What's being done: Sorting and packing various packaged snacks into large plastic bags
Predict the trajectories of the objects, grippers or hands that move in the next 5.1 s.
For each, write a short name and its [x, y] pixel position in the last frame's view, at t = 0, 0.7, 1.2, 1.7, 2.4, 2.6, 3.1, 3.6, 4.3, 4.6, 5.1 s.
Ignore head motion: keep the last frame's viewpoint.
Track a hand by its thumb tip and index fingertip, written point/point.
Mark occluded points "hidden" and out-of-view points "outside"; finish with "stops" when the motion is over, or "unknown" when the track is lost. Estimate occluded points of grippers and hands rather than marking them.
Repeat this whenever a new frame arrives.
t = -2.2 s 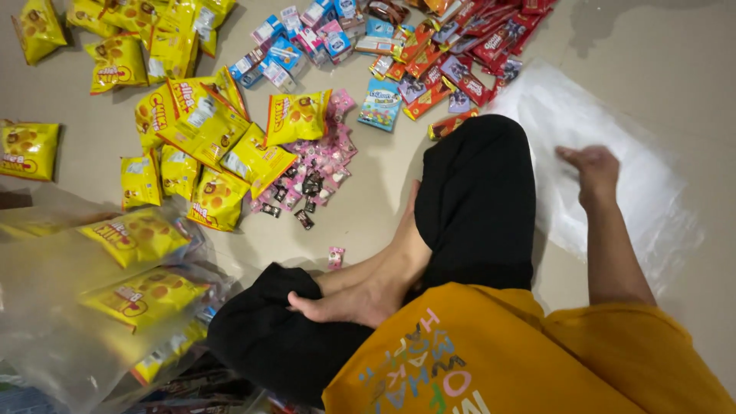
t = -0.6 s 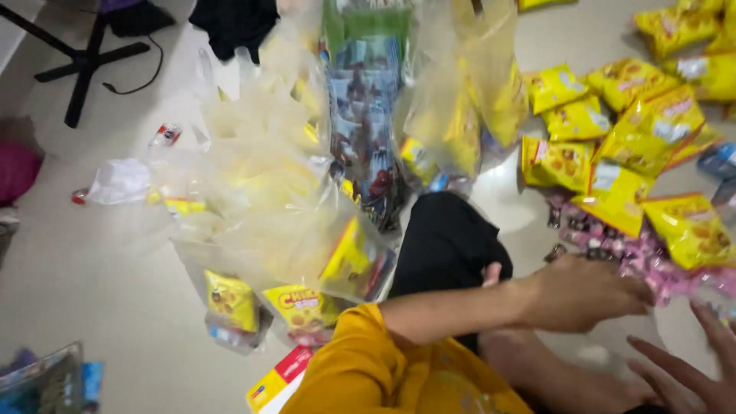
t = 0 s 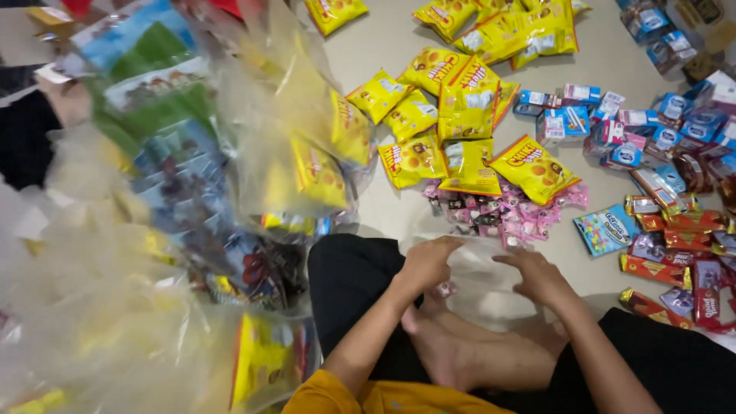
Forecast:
clear plastic bag: [481, 274] [489, 238] [491, 251] [469, 253] [475, 251] [480, 244] [488, 238] [481, 245] [477, 244] [476, 246] [486, 244]
pink and blue milk carton: [603, 136] [562, 127] [491, 219] [470, 259] [469, 245] [476, 237] [489, 228] [474, 243] [471, 244] [473, 243] [495, 238]
red and gold wafer bar: hidden hidden hidden hidden hidden [647, 207] [635, 193] [523, 209] [486, 235] [476, 233] [491, 230]
left hand: [442, 266]/[463, 243] [445, 248]/[467, 222] [449, 253]/[471, 225] [447, 264]/[466, 231] [445, 251]/[466, 219] [454, 241]/[468, 216] [458, 235]/[476, 212] [451, 243]/[465, 224] [449, 242]/[459, 212] [452, 244]/[464, 213] [451, 235]/[465, 212]
right hand: [516, 288]/[496, 258] [552, 139]/[569, 135] [508, 241]/[508, 226] [488, 269]/[486, 248] [586, 235]/[593, 219] [632, 224]/[644, 204] [650, 216]/[650, 208] [528, 217]/[530, 216] [496, 243]/[499, 233] [493, 243]/[491, 232] [621, 220]/[625, 211]

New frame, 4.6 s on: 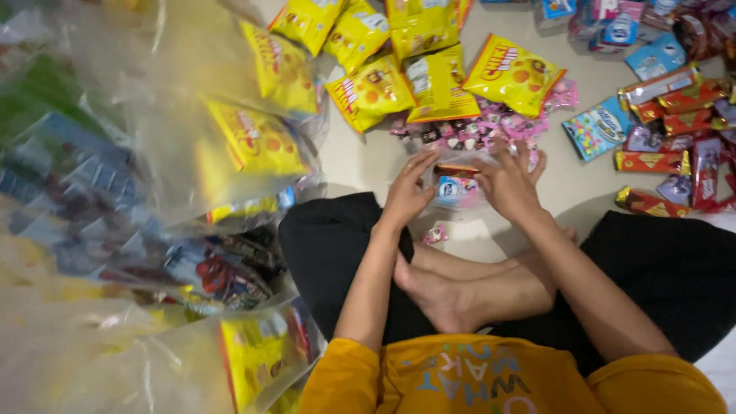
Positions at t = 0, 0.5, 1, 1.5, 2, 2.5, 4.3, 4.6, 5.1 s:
clear plastic bag: [459, 186] [470, 184] [486, 179] [476, 187] [456, 189] [456, 200] [467, 175] [465, 182] [454, 186]
pink and blue milk carton: [457, 191] [465, 189] [481, 184] [469, 192] [458, 203] [455, 211] [461, 191] [463, 193] [456, 198]
red and gold wafer bar: [457, 170] [473, 166] [489, 162] [476, 170] hidden hidden hidden hidden hidden
orange snack packet: hidden hidden hidden [702, 129] [457, 180] [454, 183] [465, 163] [461, 167] [450, 177]
dark red snack packet: hidden hidden hidden hidden hidden hidden [699, 112] [472, 150] [450, 169]
left hand: [433, 191]/[440, 154] [430, 182]/[441, 153] [453, 165]/[453, 149] [434, 183]/[446, 159] [436, 201]/[442, 159] [440, 206]/[443, 171] [431, 175]/[442, 163] [428, 177]/[442, 168] [427, 177]/[434, 160]
right hand: [476, 177]/[472, 165] [613, 120]/[617, 108] outside [682, 128]/[709, 108] [470, 189]/[471, 172] [477, 182]/[472, 178] [685, 129]/[695, 118] [487, 151]/[486, 144] [476, 164]/[466, 162]

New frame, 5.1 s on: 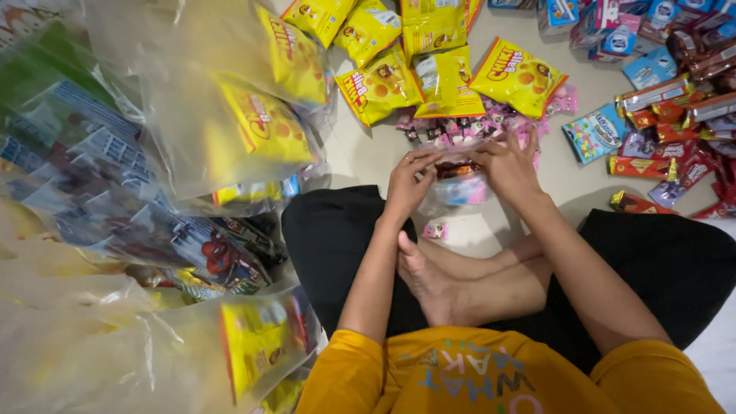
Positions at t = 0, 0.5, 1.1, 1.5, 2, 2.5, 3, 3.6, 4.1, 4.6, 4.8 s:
dark red snack packet: [457, 166] [467, 160] [469, 156] [471, 156] [471, 160] hidden hidden hidden hidden hidden hidden
small black candy: hidden hidden hidden [523, 111] [524, 112] [449, 154] hidden hidden hidden hidden hidden
yellow Chiki Balls bag: [445, 84] [445, 84] [445, 84] [445, 84] [445, 84] [445, 84] [445, 84] [445, 84] [441, 83] [499, 79] [497, 118]
yellow Chiki Balls bag: [517, 78] [521, 72] [525, 52] stops
right hand: [482, 162]/[472, 160] [518, 132]/[514, 114] [507, 123]/[506, 101] [522, 118]/[526, 114] [519, 120]/[525, 121] [445, 160]/[452, 159] [463, 170]/[464, 165] [465, 154]/[466, 148] [452, 117]/[440, 78] [535, 79]/[536, 60] [533, 110]/[530, 95]

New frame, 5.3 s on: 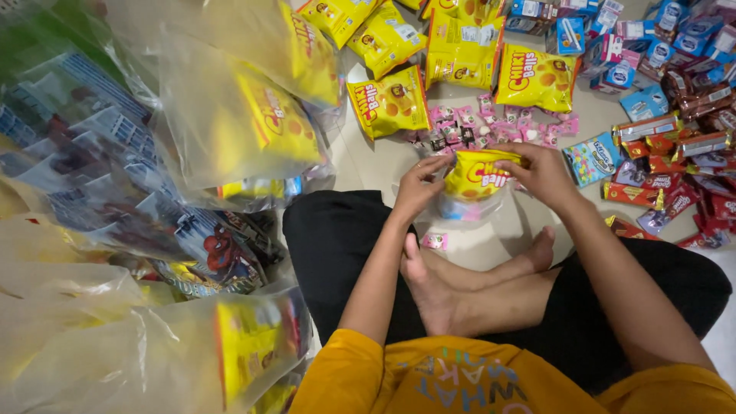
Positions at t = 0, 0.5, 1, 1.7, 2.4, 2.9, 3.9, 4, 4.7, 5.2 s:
clear plastic bag: [469, 198] [470, 202] [487, 173] [514, 166] [497, 185] [520, 140] [268, 128] stops
yellow Chiki Balls bag: [481, 174] [486, 179] [493, 171] [511, 185] [494, 214] [506, 182] [316, 147] stops
left hand: [443, 184]/[450, 157] [441, 180]/[453, 160] [448, 152]/[434, 126] [483, 165]/[462, 112] [482, 206]/[472, 188] [492, 144]/[500, 139] [229, 205]/[237, 188] [299, 191]/[300, 180] [448, 234]/[445, 232] [453, 250]/[454, 251]
right hand: [497, 167]/[495, 145] [507, 198]/[508, 191] [557, 177]/[558, 174] [616, 168]/[617, 175] [579, 185]/[584, 192] [678, 145]/[700, 128] [566, 208]/[565, 200] [562, 210]/[560, 201] [673, 240]/[673, 232] [640, 344]/[662, 339]

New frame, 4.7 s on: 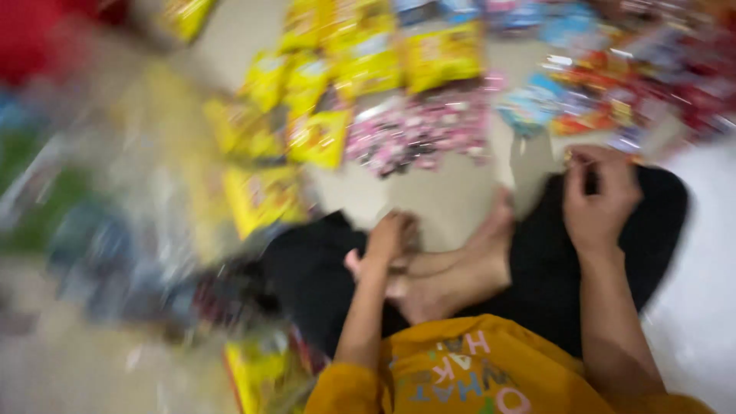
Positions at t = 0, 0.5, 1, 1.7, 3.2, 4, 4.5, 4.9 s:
clear plastic bag: hidden outside outside [677, 92] [424, 218] [413, 180] [409, 162] [409, 159]
left hand: [415, 225]/[416, 223] [422, 238]/[425, 238] [425, 239]/[427, 238] [426, 239]/[427, 233] [394, 239]/[389, 244] [392, 221]/[399, 191] [392, 205]/[394, 173] [389, 202]/[396, 169]
right hand: [582, 163]/[577, 156] [669, 272]/[691, 259] [692, 226]/[703, 215] [598, 161]/[591, 155] [457, 214]/[458, 216] [441, 197]/[444, 190] [470, 56]/[466, 56] [503, 13]/outside

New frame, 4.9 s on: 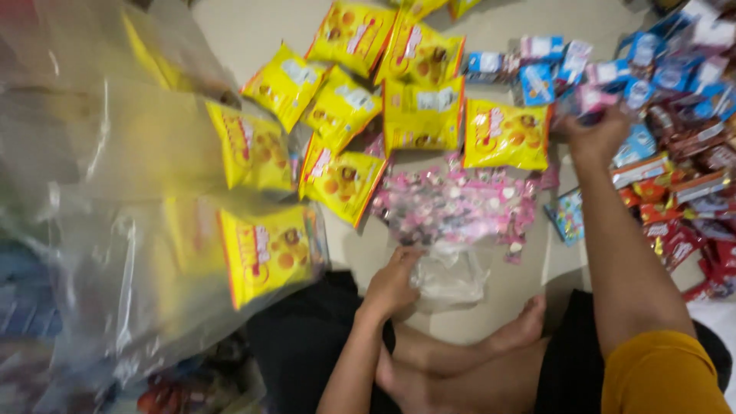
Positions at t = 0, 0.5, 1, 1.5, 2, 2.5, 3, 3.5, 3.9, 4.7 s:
clear plastic bag: [443, 247] [444, 261] [430, 250] [436, 267] [424, 257] [435, 256] [442, 257] [437, 264] [428, 263] [444, 260]
pink and blue milk carton: [587, 103] [460, 255] [432, 284] [440, 293] [437, 296] [441, 291] [452, 288] [446, 292] [441, 294] [451, 296]
red and gold wafer bar: hidden hidden hidden hidden hidden hidden [638, 180] [541, 236] [431, 264] [448, 277]
right hand: [568, 117]/[594, 108] [464, 268]/[462, 246] [450, 287]/[434, 265] [496, 234]/[493, 220] [527, 135]/[525, 154] [584, 166]/[592, 163] [609, 197]/[629, 171] [545, 254]/[548, 229] [443, 274]/[446, 263] [491, 230]/[477, 227]

